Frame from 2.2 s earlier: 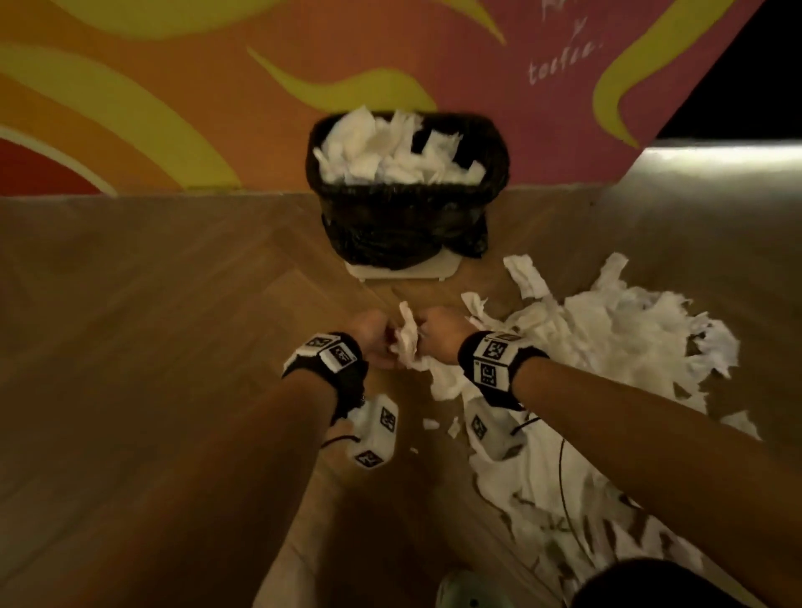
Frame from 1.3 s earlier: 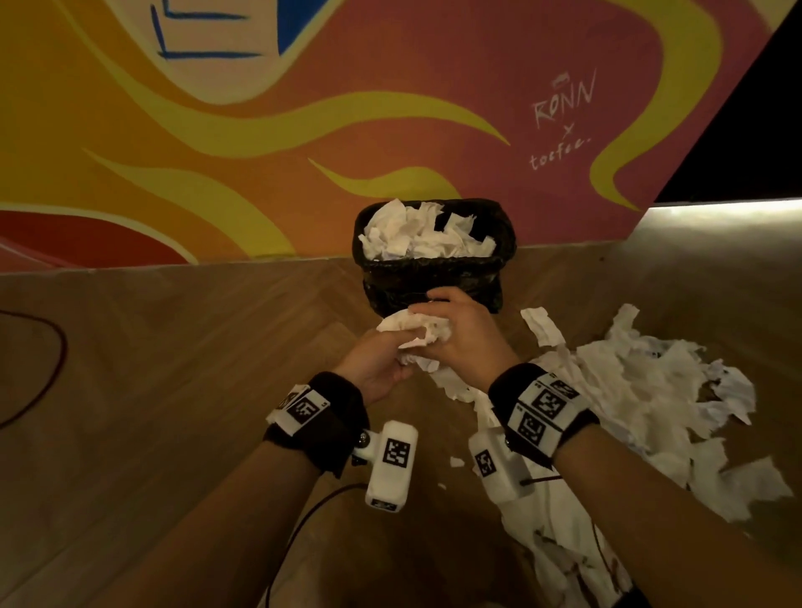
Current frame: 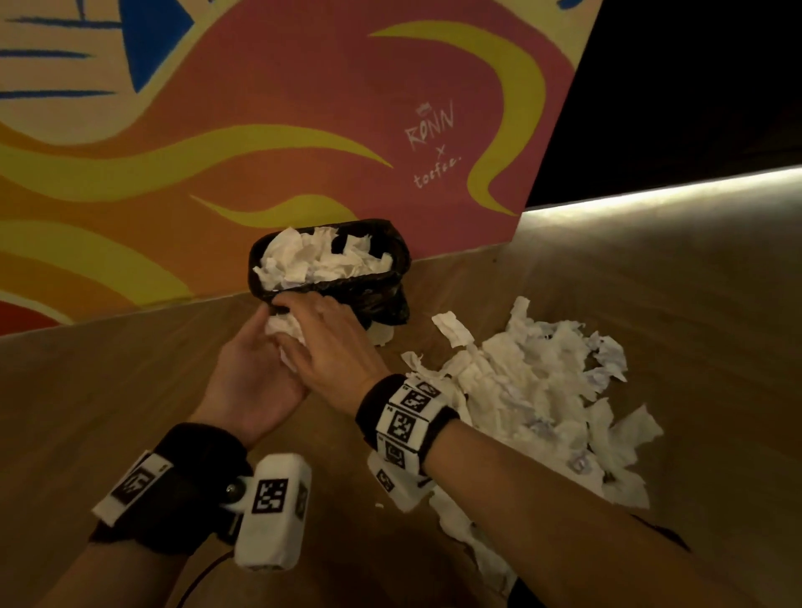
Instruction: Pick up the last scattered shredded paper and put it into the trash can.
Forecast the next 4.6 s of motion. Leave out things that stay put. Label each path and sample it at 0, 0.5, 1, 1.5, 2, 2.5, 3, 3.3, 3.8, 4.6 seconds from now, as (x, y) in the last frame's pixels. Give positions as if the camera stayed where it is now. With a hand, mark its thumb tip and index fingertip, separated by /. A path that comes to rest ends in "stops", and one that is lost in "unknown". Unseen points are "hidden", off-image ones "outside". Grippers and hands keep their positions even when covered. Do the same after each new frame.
small wad of white paper: (284, 331) (299, 329) (313, 328) (327, 326) (342, 279) (329, 259) (322, 245) hidden hidden hidden
handful of white paper strips: hidden hidden hidden hidden hidden hidden hidden hidden (417, 446) (269, 391)
handful of white paper strips: hidden hidden hidden hidden hidden hidden hidden hidden (476, 478) (439, 328)
left hand: (272, 306)/(325, 302) (305, 314)/(308, 296) (282, 311)/(326, 298) (323, 294)/(354, 282) (348, 250)/(356, 267) (342, 266)/(333, 257) (330, 265)/(333, 245) (440, 417)/(454, 398) (441, 485)/(448, 469) (233, 333)/(277, 352)
right hand: (282, 331)/(279, 307) (278, 339)/(265, 299) (266, 321)/(257, 300) (325, 285)/(308, 274) (385, 291)/(388, 290) (414, 343)/(427, 364) (453, 359)/(453, 369) (498, 523)/(490, 460) (503, 473)/(491, 469) (447, 284)/(439, 295)

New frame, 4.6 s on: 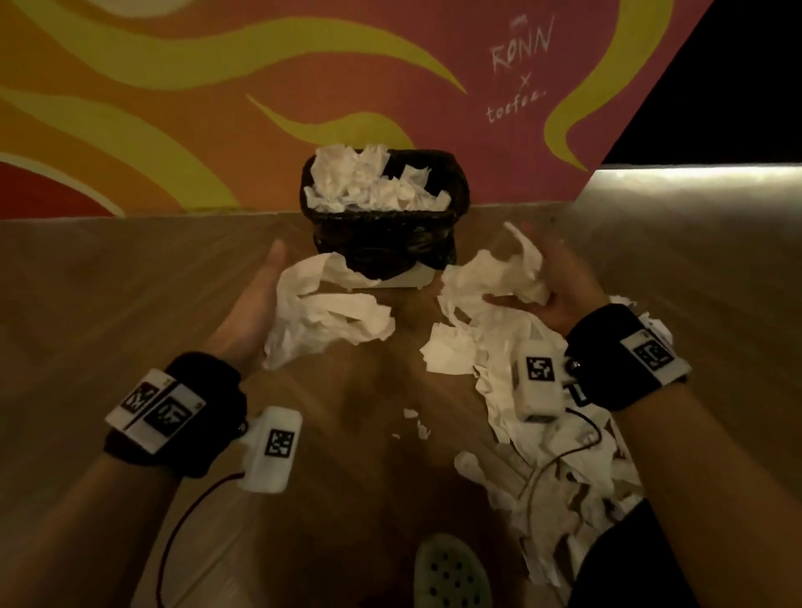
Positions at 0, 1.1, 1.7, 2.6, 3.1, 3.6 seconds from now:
handful of white paper strips: (320, 311) (306, 322) (300, 315) (294, 283) (252, 231) (372, 184)
handful of white paper strips: (495, 278) (436, 292) (438, 291) (435, 282) (428, 289) (456, 284)
left hand: (291, 246)/(332, 274) (305, 308)/(300, 316) (287, 282)/(329, 288) (289, 240)/(309, 278) (256, 234)/(251, 211) (407, 190)/(395, 206)
right hand: (516, 233)/(502, 244) (425, 280)/(426, 283) (409, 289)/(416, 278) (428, 237)/(416, 263) (427, 287)/(419, 266) (450, 295)/(446, 271)

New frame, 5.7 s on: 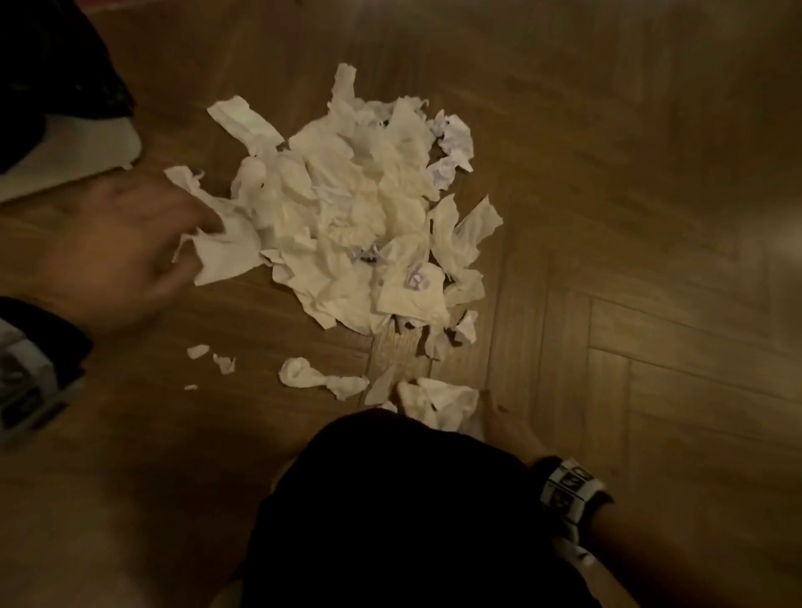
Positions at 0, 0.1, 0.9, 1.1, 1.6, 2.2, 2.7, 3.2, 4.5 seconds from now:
bunch of torn white paper: hidden (395, 390) (395, 349) (389, 348) (300, 303) outside outside outside outside
left hand: (203, 260)/(233, 240) (247, 296)/(261, 283) (356, 404)/(377, 368) (309, 379)/(339, 343) (245, 308)/(249, 281) outside outside outside outside

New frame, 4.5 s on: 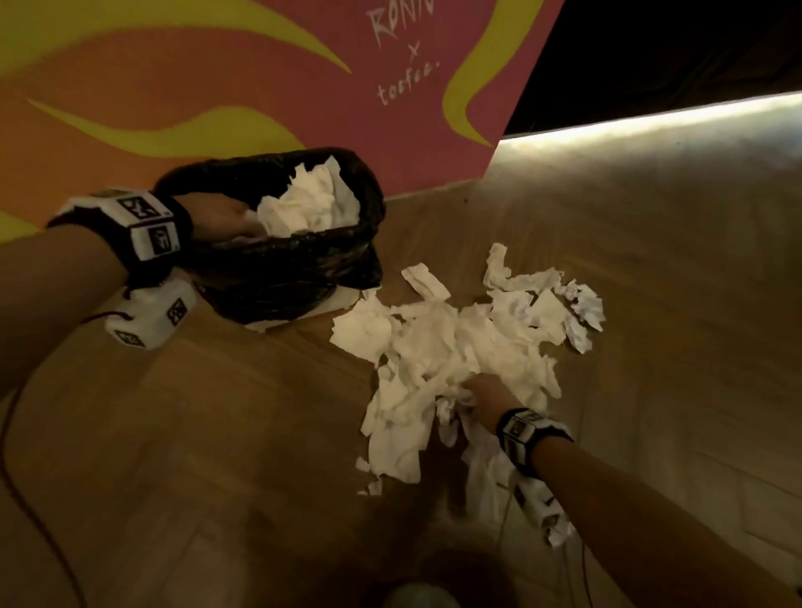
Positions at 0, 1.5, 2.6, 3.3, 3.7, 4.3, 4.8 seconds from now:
bunch of torn white paper: (457, 401) (455, 297) (431, 314) (417, 287) (230, 177) (236, 220) (214, 209)
left hand: (274, 238)/(256, 237) (436, 298)/(438, 281) (449, 310)/(457, 303) (411, 274)/(426, 262) (246, 195)/(217, 152) (261, 219)/(227, 211) (406, 407)/(409, 366)
right hand: (462, 404)/(461, 393) (459, 304)/(461, 273) (433, 347)/(424, 253) (413, 307)/(413, 237) (437, 312)/(420, 283) (510, 299)/(502, 303) (520, 313)/(516, 319)

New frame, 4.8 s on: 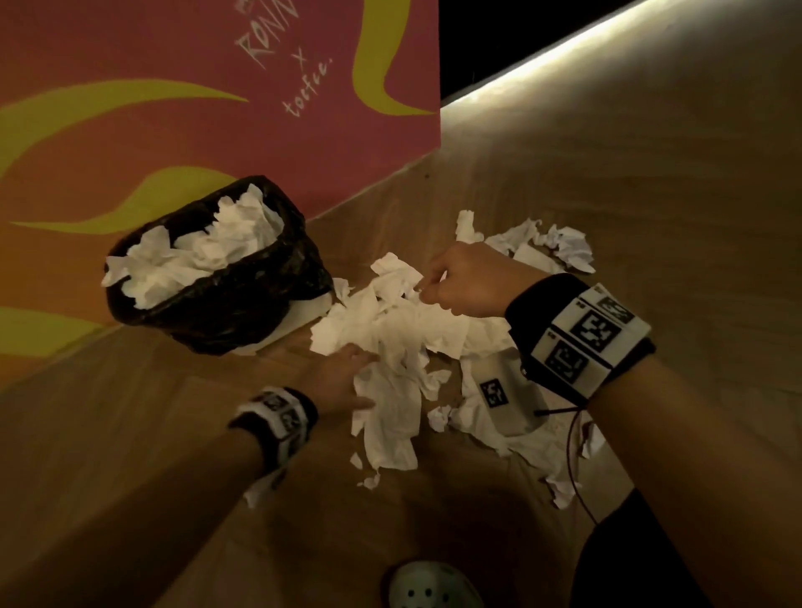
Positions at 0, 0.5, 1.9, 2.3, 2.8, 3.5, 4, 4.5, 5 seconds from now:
large bunch of shredded white paper: (393, 395) (425, 410) (420, 291) (372, 286) (332, 297) (306, 293) (276, 313) (220, 226) (228, 233)
left hand: (375, 399)/(376, 359) (410, 429)/(420, 411) (412, 292)/(404, 274) (319, 248)/(338, 241) (324, 257)/(375, 276) (277, 256)/(343, 255) (274, 277)/(323, 279) (222, 226)/(189, 212) (228, 252)/(220, 231)
right hand: (422, 290)/(433, 295) (481, 260)/(486, 271) (419, 322)/(409, 277) (351, 285)/(349, 241) (323, 328)/(311, 282) (298, 300)/(302, 249) (283, 334)/(270, 289) (300, 349)/(303, 305) (332, 330)/(333, 301)

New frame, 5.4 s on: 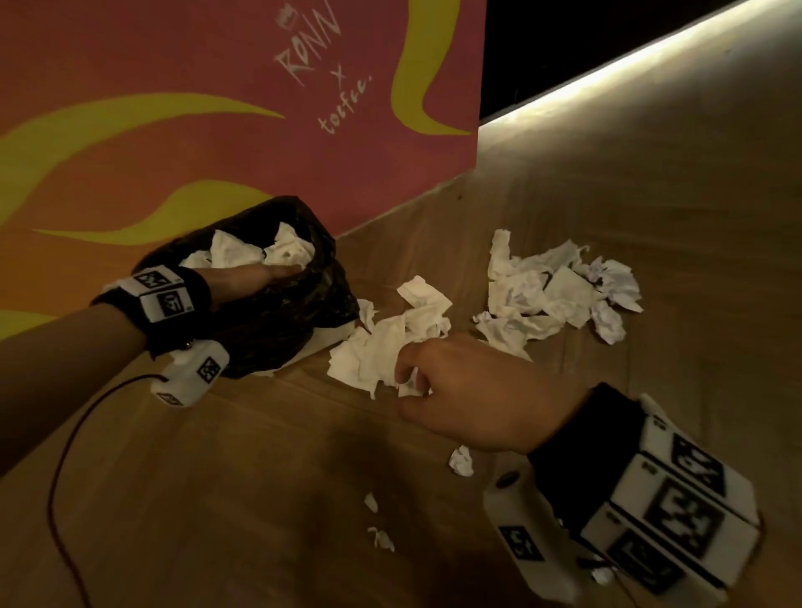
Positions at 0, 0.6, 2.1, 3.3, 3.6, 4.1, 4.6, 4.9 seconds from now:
large bunch of shredded white paper: (244, 255) (219, 266) stops
clump of white paper scraps: (382, 345) (382, 345) (420, 352) (446, 332) (377, 319) (341, 302) (377, 321) (378, 295)
small crumpled paper scrap: (602, 565) (602, 565) (562, 543) (512, 512) (512, 512) hidden hidden hidden
left hand: (304, 262)/(304, 286) (368, 428)/(373, 428) (395, 356)/(396, 345) (476, 348)/(469, 322) (363, 286)/(384, 278) (319, 275)/(318, 241) (343, 289)/(368, 283) (363, 302)/(368, 271)
right hand: (390, 393)/(399, 382) (424, 349)/(442, 354) (560, 588)/(567, 597) (467, 341)/(465, 336) (376, 310)/(373, 300) (321, 273)/(286, 303) (363, 278)/(342, 292) (348, 266)/(336, 262)

